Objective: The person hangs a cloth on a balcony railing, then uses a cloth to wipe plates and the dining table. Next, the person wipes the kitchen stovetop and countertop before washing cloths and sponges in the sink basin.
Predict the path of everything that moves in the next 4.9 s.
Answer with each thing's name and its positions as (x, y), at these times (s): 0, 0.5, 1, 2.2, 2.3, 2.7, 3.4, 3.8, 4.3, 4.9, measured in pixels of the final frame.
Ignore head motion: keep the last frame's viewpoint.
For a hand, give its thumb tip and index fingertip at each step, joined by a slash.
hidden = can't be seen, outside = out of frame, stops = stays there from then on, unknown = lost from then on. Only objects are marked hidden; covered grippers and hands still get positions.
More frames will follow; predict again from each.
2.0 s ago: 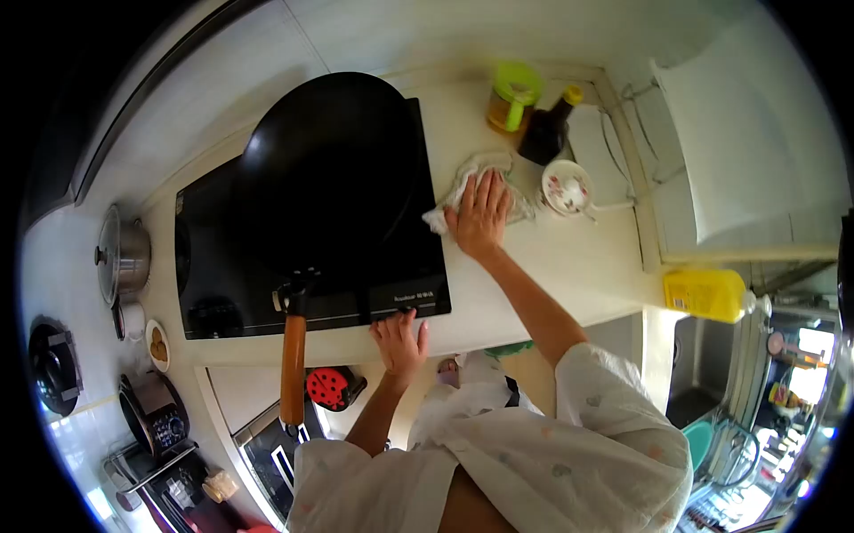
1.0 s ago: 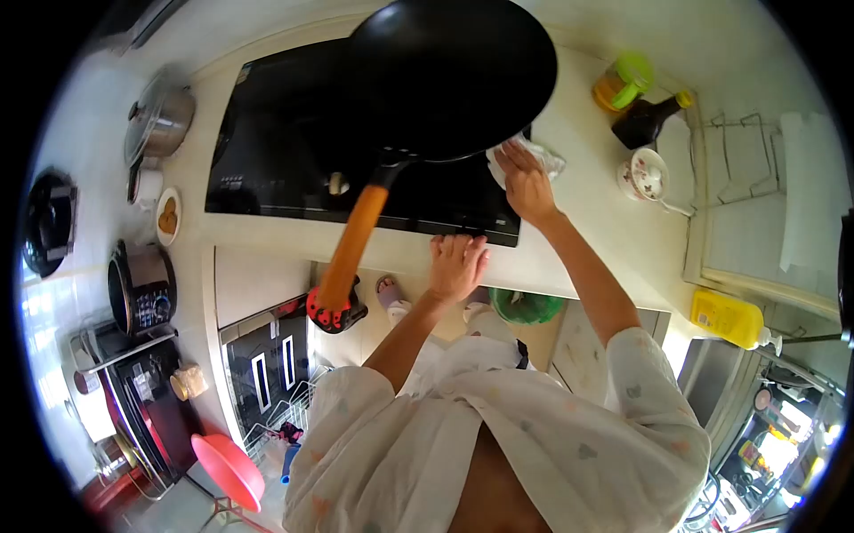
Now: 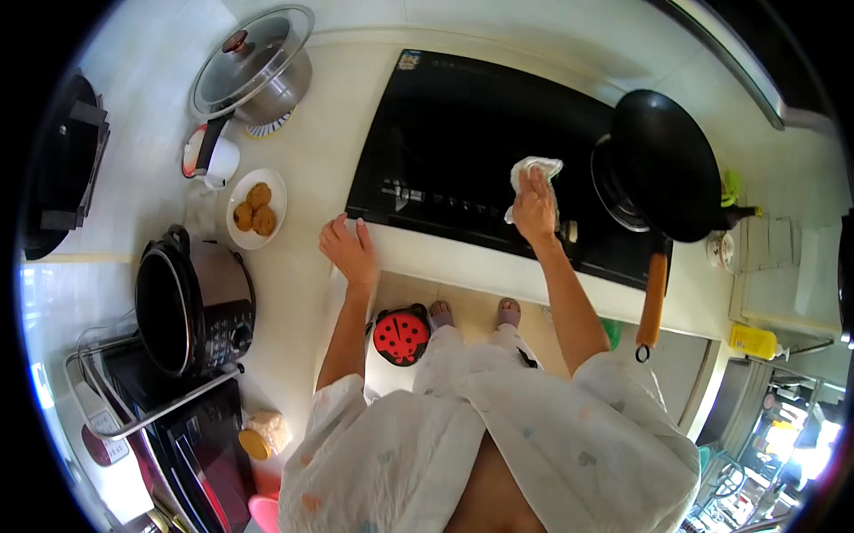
white dishcloth: (535, 183) (444, 139) (459, 81) (319, 123) (308, 158) (278, 150) (288, 285) (469, 245) (541, 225) (377, 204)
left hand: (364, 223)/(348, 215) (358, 211)/(338, 202) (350, 210)/(330, 199) (342, 218)/(325, 210) (342, 219)/(324, 212) (339, 221)/(323, 215) (347, 360)/(340, 360) (393, 324)/(382, 317) (414, 317)/(402, 309) (382, 336)/(372, 331)
right hand: (517, 195)/(525, 170) (429, 166)/(431, 135) (422, 71)/(443, 54) (306, 152)/(299, 139) (312, 175)/(297, 172) (273, 158)/(254, 158) (305, 292)/(288, 284) (487, 273)/(470, 258) (516, 254)/(534, 229) (388, 233)/(378, 212)

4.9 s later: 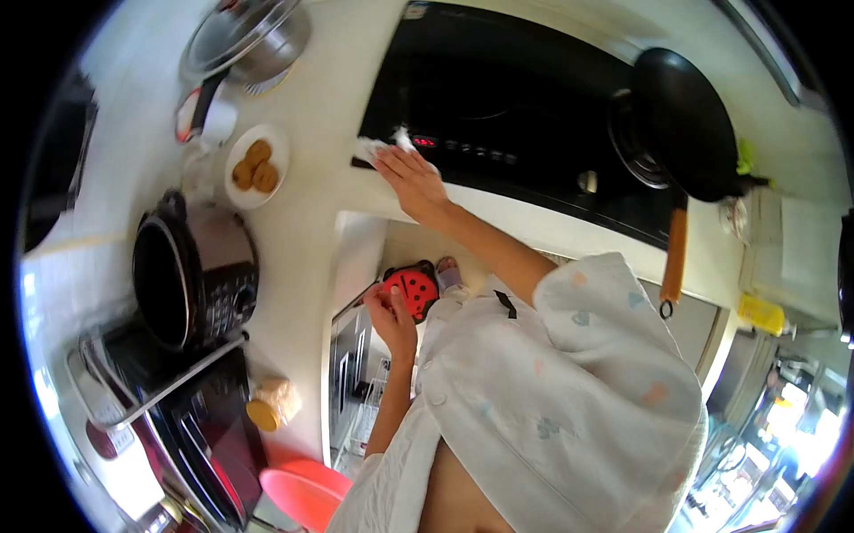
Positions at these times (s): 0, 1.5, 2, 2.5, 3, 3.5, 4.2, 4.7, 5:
white dishcloth: (387, 151) (640, 194) (725, 261) (730, 263) (733, 342) (732, 370) (723, 395) (723, 408) (723, 408)
white rectangular tray: hidden hidden (754, 221) (754, 221) (755, 220) (756, 274) (759, 392) (750, 407) (747, 407)
left hand: (395, 289)/(384, 285) (507, 289)/(498, 280) (634, 325)/(630, 319) (726, 286)/(730, 279) (737, 234)/(724, 224) (728, 274)/(728, 268) (734, 375)/(732, 376) (732, 390)/(730, 389) (731, 389)/(728, 389)
right hand: (400, 181)/(389, 159) (636, 225)/(637, 210) (717, 280)/(722, 265) (719, 276)/(724, 264) (722, 353)/(727, 343) (720, 382)/(726, 375) (721, 397)/(725, 395) (675, 436)/(674, 433) (727, 412)/(724, 408)

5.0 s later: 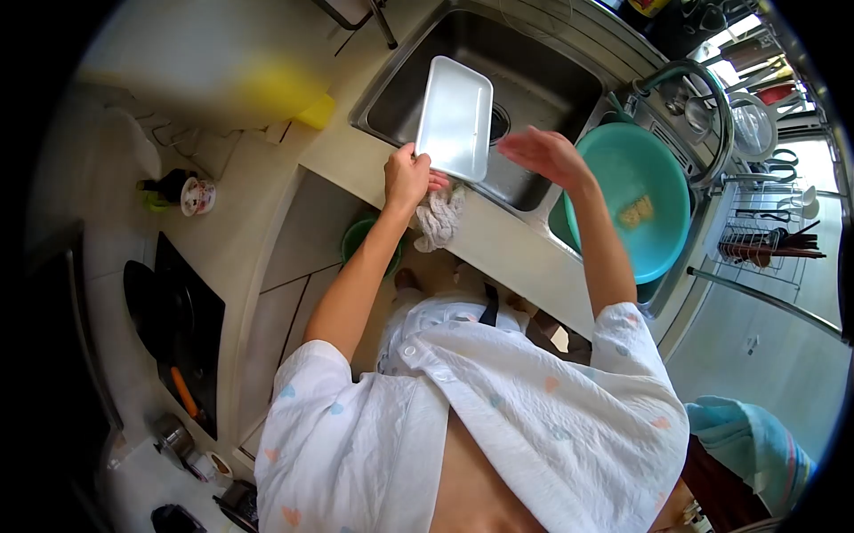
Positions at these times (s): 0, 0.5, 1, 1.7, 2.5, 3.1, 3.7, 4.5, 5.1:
white dishcloth: (438, 217) (438, 217) (438, 217) (339, 183) (494, 239) (664, 301) (623, 212) (603, 219) (587, 141)
white rectangular tray: (455, 119) (436, 102) (435, 76) (221, 247) (215, 150) (210, 145) stops
left hand: (425, 156)/(434, 156) (405, 137)/(409, 142) (398, 112)/(396, 96) (253, 269)/(261, 261) (219, 169)/(224, 161) (278, 163)/(281, 162) (551, 221)/(553, 220) (586, 214)/(585, 210) (566, 120)/(580, 140)
right hand: (534, 130)/(515, 142) (580, 134)/(567, 132) (610, 218)/(609, 222) (358, 215)/(341, 185) (485, 272)/(498, 244) (658, 298)/(675, 295) (602, 225)/(619, 207) (606, 233)/(613, 233) (575, 141)/(575, 161)

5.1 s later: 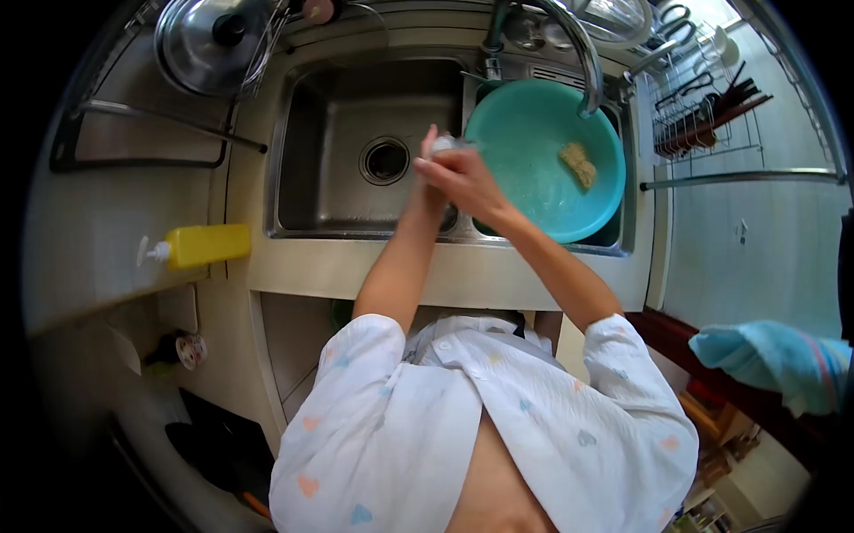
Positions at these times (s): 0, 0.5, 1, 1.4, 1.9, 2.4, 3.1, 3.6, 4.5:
white dishcloth: (447, 147) (485, 153) (551, 189) (533, 183) (556, 169) (559, 150) (529, 175) (531, 151) (367, 155)
dark scouring pad: (387, 161) (387, 161) (382, 159) (426, 191) hidden hidden (436, 199) stops
left hand: (430, 130)/(456, 138) (458, 136)/(465, 138) (396, 165)/(401, 155) (427, 199)/(432, 195) (530, 155)/(534, 143) (536, 122)/(533, 115) (498, 187)/(506, 183) (514, 151)/(526, 134) (358, 157)/(359, 144)
right hand: (427, 161)/(442, 176) (513, 120)/(511, 132) (567, 195)/(573, 183) (562, 165)/(560, 148) (585, 150)/(591, 122) (609, 141)/(601, 120) (556, 175)/(556, 167) (553, 150)/(535, 155) (363, 166)/(371, 162)

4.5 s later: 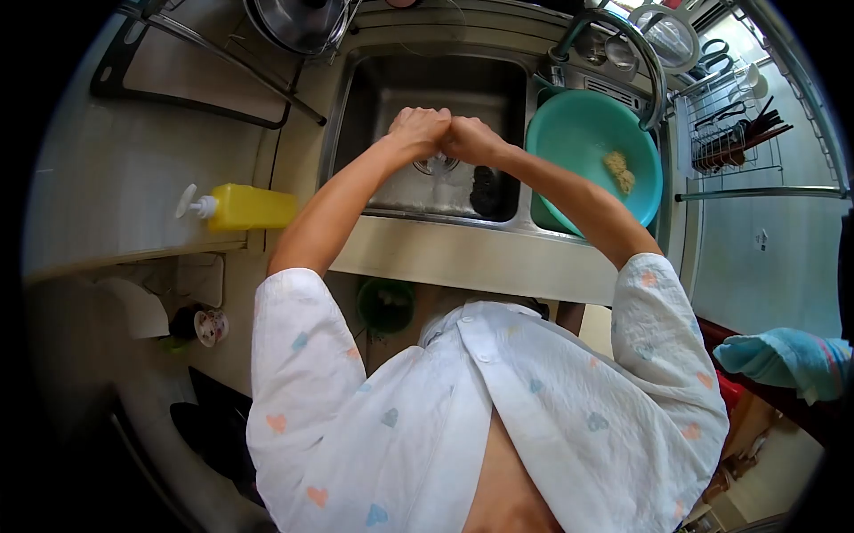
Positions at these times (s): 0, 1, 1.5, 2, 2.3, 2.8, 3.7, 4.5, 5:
white dishcloth: (446, 136) (508, 141) (576, 157) (608, 174) (593, 165) (458, 220) (447, 243) stops
yellow loofah sponge: (619, 171) (619, 171) (619, 171) (619, 171) (619, 171) (619, 171) (554, 153) (441, 154) (415, 152)
teal plastic basin: (594, 164) (594, 164) (594, 164) (594, 164) (594, 164) (594, 164) (594, 164) (593, 189) (546, 168)
left hand: (438, 137)/(439, 124) (498, 135)/(494, 122) (559, 146)/(562, 147) (596, 175)/(595, 143) (600, 132)/(596, 132) (406, 230)/(421, 214) (571, 162)/(564, 165) (443, 161)/(433, 156) (433, 159)/(421, 153)
right hand: (443, 146)/(450, 143) (527, 135)/(515, 140) (586, 138)/(580, 138) (630, 155)/(620, 139) (609, 182)/(612, 164) (541, 259)/(534, 249) (588, 187)/(589, 174) (658, 241)/(658, 241) (623, 246)/(620, 246)

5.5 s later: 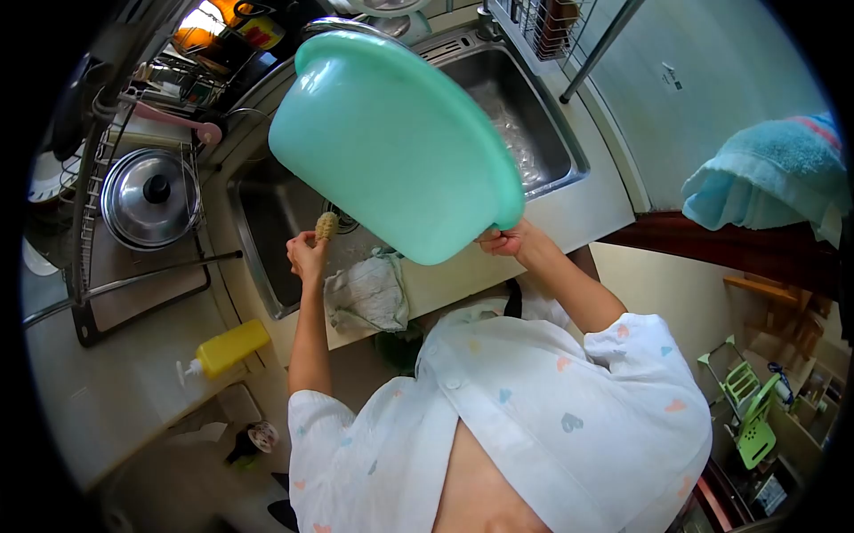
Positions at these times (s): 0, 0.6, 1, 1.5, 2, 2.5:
yellow loofah sponge: (326, 228) (345, 235) (421, 232) (408, 242) stops
teal plastic basin: (396, 144) (468, 134) (471, 126) (458, 137) stops
light blue striped towel: (766, 176) (766, 176) (766, 176) (766, 176) (766, 176) (836, 225)
left hand: (324, 240)/(314, 236) (338, 243)/(337, 234) (414, 239)/(413, 229) (324, 240)/(321, 221) (650, 323)/(690, 269) unknown
right hand: (471, 209)/(471, 214) (550, 149)/(556, 133) (543, 148)/(555, 131) (410, 160)/(406, 147) unknown

